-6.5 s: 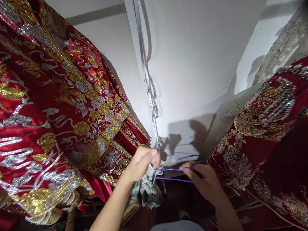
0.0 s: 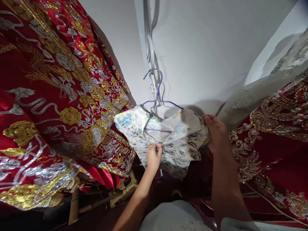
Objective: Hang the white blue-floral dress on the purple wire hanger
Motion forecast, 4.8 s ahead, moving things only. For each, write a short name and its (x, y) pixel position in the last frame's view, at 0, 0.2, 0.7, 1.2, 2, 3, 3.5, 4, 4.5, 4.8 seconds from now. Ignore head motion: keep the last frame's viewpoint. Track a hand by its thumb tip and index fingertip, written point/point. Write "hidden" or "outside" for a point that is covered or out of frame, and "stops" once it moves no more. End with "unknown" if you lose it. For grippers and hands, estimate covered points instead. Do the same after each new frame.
white blue-floral dress: (163, 140) (165, 138) (153, 134) (150, 135) (160, 134) (155, 136) (168, 138) (182, 165) (173, 182) (165, 166)
left hand: (161, 146)/(160, 149) (163, 151)/(162, 158) (173, 155)/(173, 162) (160, 164)/(161, 164) (163, 155)/(161, 160) (131, 115)/(131, 117) (134, 140)/(133, 139) (174, 152)/(174, 156) (164, 169)/(168, 165) (145, 169)/(146, 176)

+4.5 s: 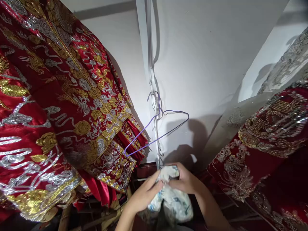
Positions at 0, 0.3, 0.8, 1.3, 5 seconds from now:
white blue-floral dress: (171, 196) (164, 178) (152, 165) (162, 161) (142, 158)
purple wire hanger: (158, 126) (158, 126) (158, 126) (168, 124) (153, 125)
left hand: (162, 181)/(167, 178) (144, 181)/(144, 189) (120, 157)/(123, 151) (138, 140)/(138, 138) (144, 179)/(143, 175)
right hand: (167, 182)/(164, 175) (175, 144)/(170, 134) (166, 138)/(166, 140) (183, 138)/(190, 122) (154, 173)/(157, 180)

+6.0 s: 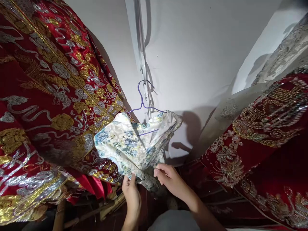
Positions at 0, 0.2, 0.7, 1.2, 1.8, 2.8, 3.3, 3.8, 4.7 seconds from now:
white blue-floral dress: (137, 149) (138, 150) (132, 152) (143, 145) (145, 144) (146, 149) (151, 144) (162, 149) (157, 186)
left hand: (136, 172)/(133, 174) (143, 175)/(143, 173) (139, 175)/(137, 175) (150, 174)/(146, 166) (154, 164)/(152, 170) (135, 123)/(138, 122) (113, 153)/(112, 145) (141, 156)/(140, 155) (156, 171)/(155, 163)
right hand: (154, 170)/(157, 178) (152, 166)/(152, 168) (147, 164)/(152, 172) (150, 166)/(153, 174) (150, 121)/(149, 128) (149, 130)/(153, 138) (144, 156)/(149, 162) (154, 167)/(158, 173) (161, 164)/(163, 168)

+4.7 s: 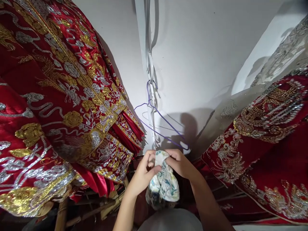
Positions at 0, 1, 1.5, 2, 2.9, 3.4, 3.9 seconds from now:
white blue-floral dress: (163, 181) (161, 162) (163, 148) (162, 145) (151, 156) (126, 172) (155, 149)
purple wire hanger: (159, 121) (159, 121) (146, 116) (149, 111) (101, 115) (132, 135) (155, 108)
left hand: (161, 167)/(160, 159) (141, 177)/(131, 189) (125, 138)/(128, 137) (120, 115)/(119, 106) (116, 107)/(118, 118) (175, 114)/(179, 127) (114, 147)/(122, 144)
right hand: (166, 160)/(168, 163) (163, 116)/(162, 124) (170, 116)/(173, 121) unknown

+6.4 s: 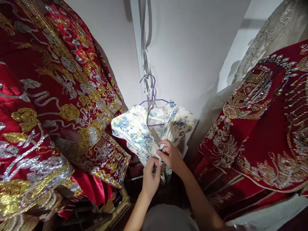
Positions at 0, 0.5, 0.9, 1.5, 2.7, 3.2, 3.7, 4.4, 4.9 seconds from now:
white blue-floral dress: (152, 136) (154, 141) (153, 140) (148, 140) (156, 147) (155, 144) (165, 136) (169, 186) (157, 168)
left hand: (161, 162)/(160, 168) (159, 166)/(159, 171) (158, 168)/(157, 173) (166, 172)/(163, 179) (156, 114)/(156, 118) (143, 107)/(143, 112) unknown
right hand: (158, 149)/(158, 146) (160, 154)/(163, 156) (162, 151)/(162, 155) (159, 106)/(163, 110) (155, 118)/(156, 114) (157, 122)/(160, 121) (163, 153)/(159, 140) (162, 175)/(164, 171) (167, 134)/(163, 127)

